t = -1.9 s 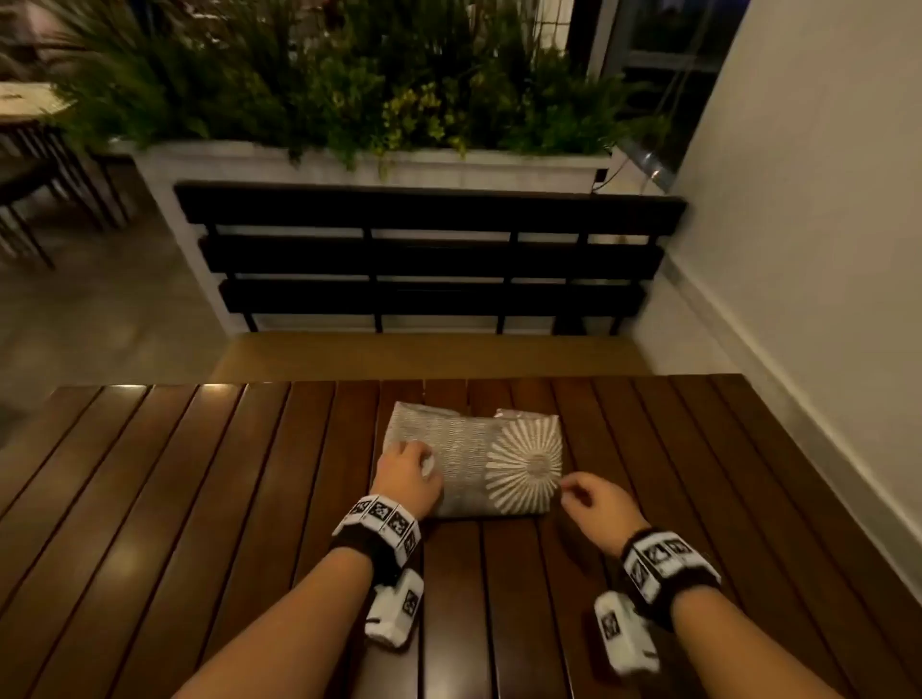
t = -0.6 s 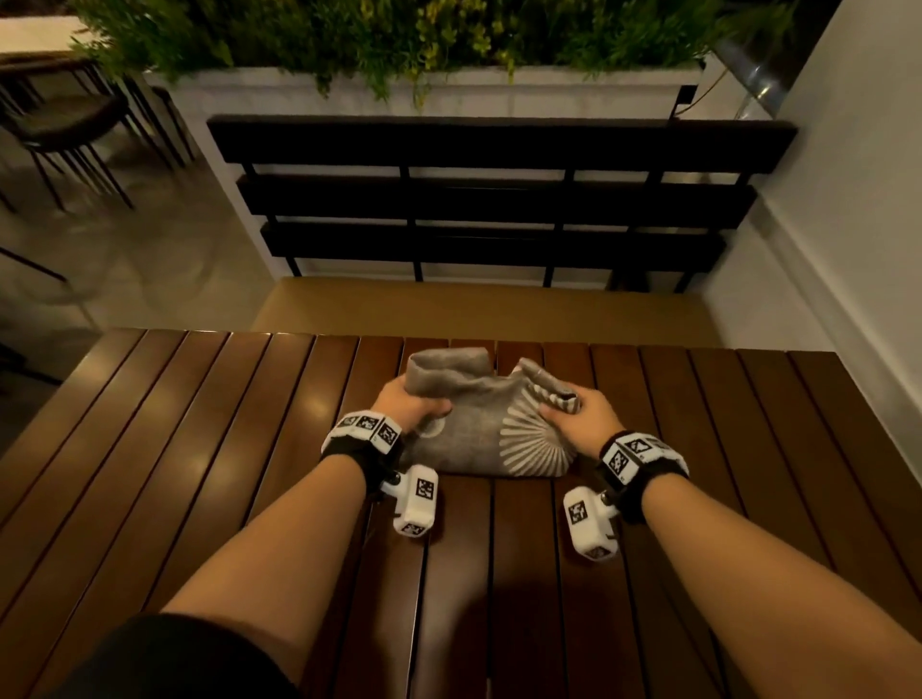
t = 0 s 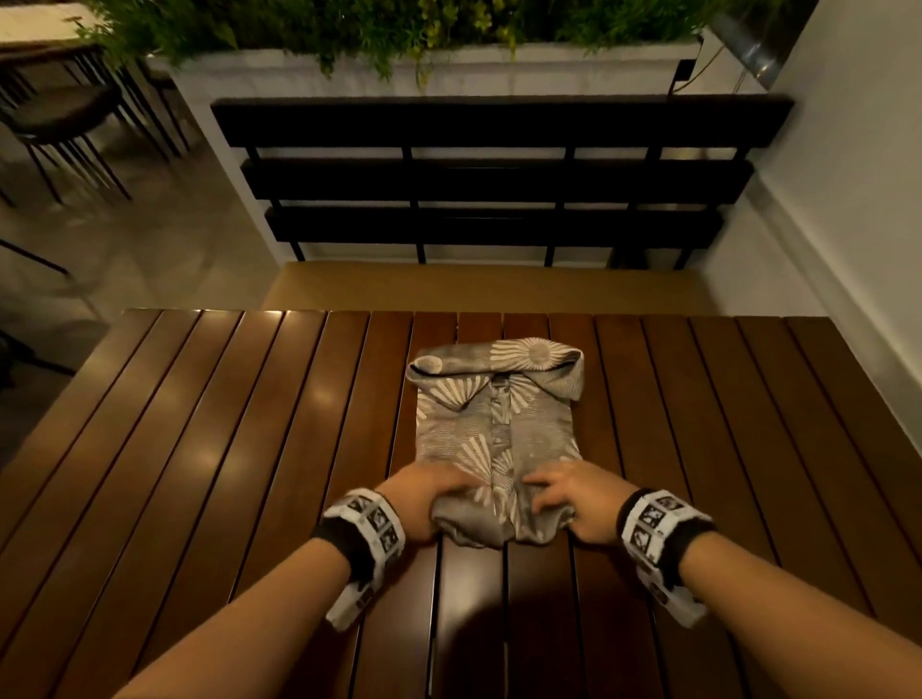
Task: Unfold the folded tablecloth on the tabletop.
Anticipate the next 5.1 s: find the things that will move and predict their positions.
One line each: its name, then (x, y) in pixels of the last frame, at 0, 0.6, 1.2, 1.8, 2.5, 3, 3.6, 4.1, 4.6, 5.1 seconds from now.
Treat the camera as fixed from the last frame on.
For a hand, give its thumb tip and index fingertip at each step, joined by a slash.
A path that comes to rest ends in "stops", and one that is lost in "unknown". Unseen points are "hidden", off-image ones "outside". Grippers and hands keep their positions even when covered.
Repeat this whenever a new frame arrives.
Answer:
gray sunburst-patterned tablecloth: (498, 440) (497, 437) (501, 446) (501, 421) (499, 434) (496, 436) (493, 433) (478, 444) (457, 452) (456, 449)
left hand: (449, 524)/(483, 480) (494, 548)/(499, 476) (443, 374)/(409, 347) (464, 348)/(438, 293) (507, 421)/(475, 363) (470, 439)/(469, 382) (493, 540)/(479, 444) (427, 512)/(425, 490) (365, 486)/(365, 455) (389, 517)/(375, 454)
right hand: (568, 515)/(528, 511) (526, 516)/(507, 464) (557, 364)/(572, 343) (536, 329)/(551, 314) (502, 404)/(512, 356) (550, 386)/(522, 363) (453, 349)/(472, 301) (447, 337)/(433, 334) (377, 402)/(361, 380) (386, 420)/(359, 383)

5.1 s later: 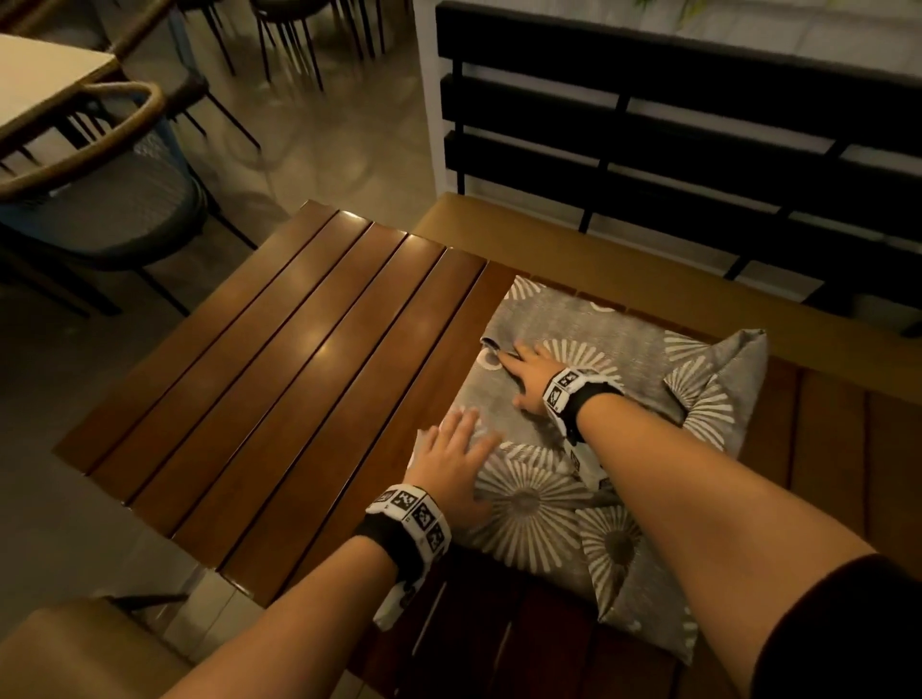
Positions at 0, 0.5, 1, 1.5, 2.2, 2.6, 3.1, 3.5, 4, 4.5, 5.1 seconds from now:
gray sunburst-patterned tablecloth: (583, 461) (569, 442) (567, 441) (567, 441) (610, 458) (602, 460) (659, 543) (658, 572) (648, 568) (647, 566) (678, 514)
left hand: (494, 501)/(498, 431) (498, 498)/(493, 435) (673, 606)/(619, 506) (624, 558)/(609, 495) (740, 611)/(740, 565) (566, 545)/(555, 445) (632, 601)/(608, 528) (623, 536)/(603, 503) (568, 412)/(554, 406) (590, 438)/(586, 444) (675, 294)/(673, 318)
right hand: (515, 398)/(499, 349) (654, 412)/(633, 377) (718, 404)/(676, 348) (680, 387)/(665, 372) (806, 467)/(788, 439) (669, 512)/(683, 425) (737, 593)/(738, 491) (742, 571)/(758, 543) (776, 523)/(903, 515) (791, 538)/(791, 540) (858, 366)/(833, 372)

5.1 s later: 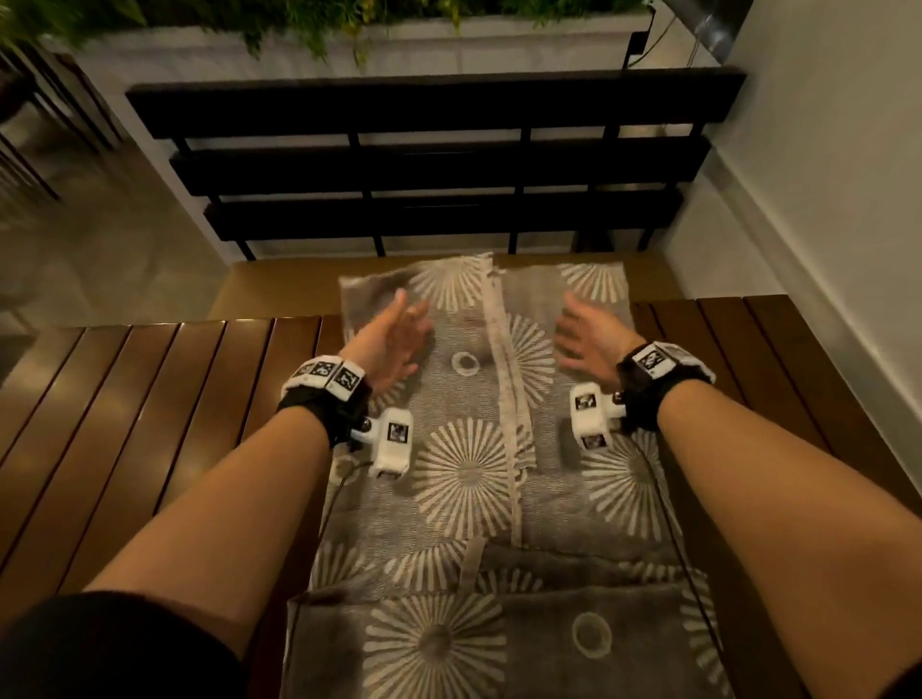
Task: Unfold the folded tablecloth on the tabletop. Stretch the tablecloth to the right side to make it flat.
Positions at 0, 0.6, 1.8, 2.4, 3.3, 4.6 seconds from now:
gray sunburst-patterned tablecloth: (497, 468) (497, 490) (493, 460) (506, 569) (492, 583) (498, 529)
left hand: (407, 293)/(431, 310) (461, 497)/(450, 448) (441, 559)/(409, 518) outside outside/(441, 675) outside/(491, 615)
right hand: (556, 295)/(558, 304) (531, 468)/(530, 419) (528, 576)/(543, 524) outside outside (486, 412)/(505, 387)

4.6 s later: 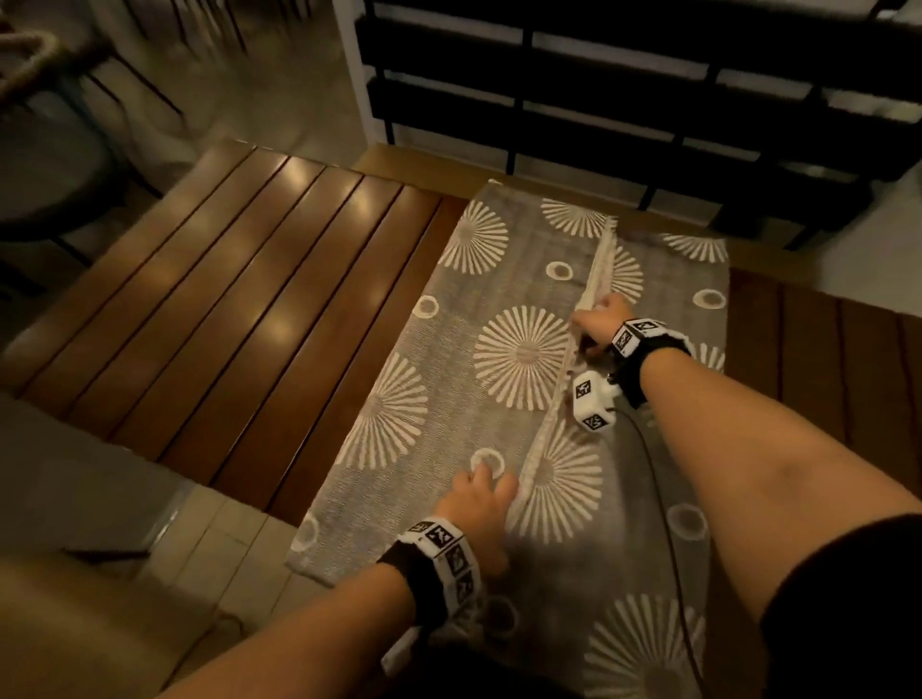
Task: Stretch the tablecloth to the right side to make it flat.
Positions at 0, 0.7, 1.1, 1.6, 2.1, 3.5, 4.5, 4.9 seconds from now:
gray sunburst-patterned tablecloth: (540, 418) (528, 406) (425, 396) (333, 358) (362, 335) (396, 314) (443, 371) (442, 388)
left hand: (500, 556)/(507, 480) (369, 477)/(385, 417) (228, 421)/(237, 355) (182, 419)/(197, 374) (216, 405)/(241, 347) (292, 326)/(309, 271) (494, 330)/(490, 300) (536, 335)/(545, 281)
right hand: (568, 317)/(594, 307) (542, 250)/(536, 255) (392, 210)/(384, 196) (274, 222)/(274, 219) (307, 254)/(325, 225) (366, 203)/(372, 187) (434, 421)/(489, 370) (430, 457)/(463, 396)

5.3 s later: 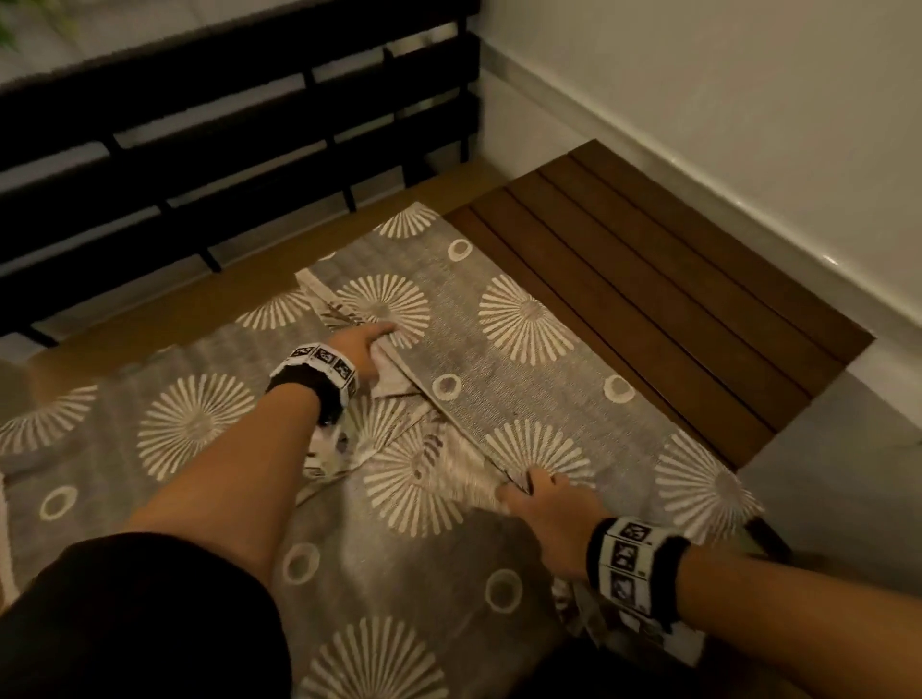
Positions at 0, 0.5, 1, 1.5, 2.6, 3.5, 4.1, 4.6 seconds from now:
gray sunburst-patterned tablecloth: (396, 461) (447, 437) (583, 339) (549, 312) (549, 322) (533, 363) (437, 421) (434, 422)
left hand: (365, 376)/(396, 331) (492, 255)/(490, 255) (598, 195)/(589, 173) (715, 337)/(719, 292) (695, 346)/(696, 289) (561, 377)/(501, 340) (422, 513)/(328, 484) (314, 395)/(309, 344)
right hand: (543, 550)/(500, 494) (677, 441)/(651, 430) (759, 344)/(737, 333) (748, 350)/(714, 321) (764, 349)/(743, 311) (693, 331)/(683, 328) (498, 429)/(430, 383) (439, 449)/(453, 375)

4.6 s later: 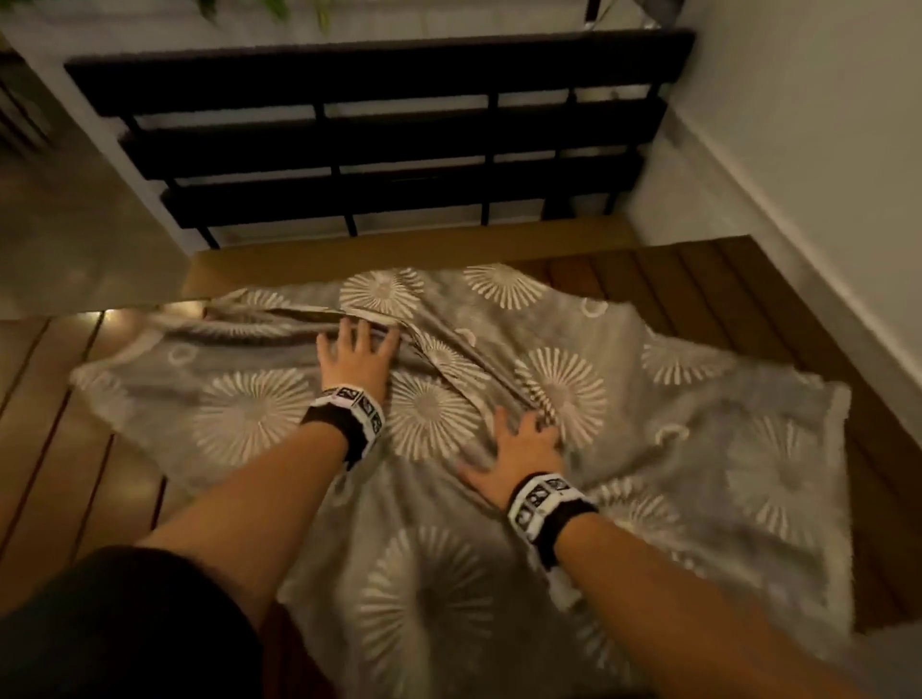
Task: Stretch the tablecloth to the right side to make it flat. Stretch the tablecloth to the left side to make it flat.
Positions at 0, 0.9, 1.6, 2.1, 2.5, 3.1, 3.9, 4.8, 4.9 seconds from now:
gray sunburst-patterned tablecloth: (468, 440) (481, 475) (478, 476) (477, 474) (468, 479) (484, 458) (493, 443) (751, 416) (769, 416)
left hand: (377, 368)/(393, 323) (420, 483)/(407, 406) (449, 552)/(408, 447) (456, 536)/(417, 451) (430, 512)/(418, 473) (476, 362)/(470, 340) (480, 327)/(485, 313) (752, 245)/(782, 198) (777, 246)/(821, 186)
right hand: (460, 466)/(505, 405) (505, 459)/(547, 395) (530, 489)/(533, 404) (513, 499)/(507, 435) (478, 473)/(504, 467) (493, 633)/(488, 565) (581, 588)/(575, 575) outside outside

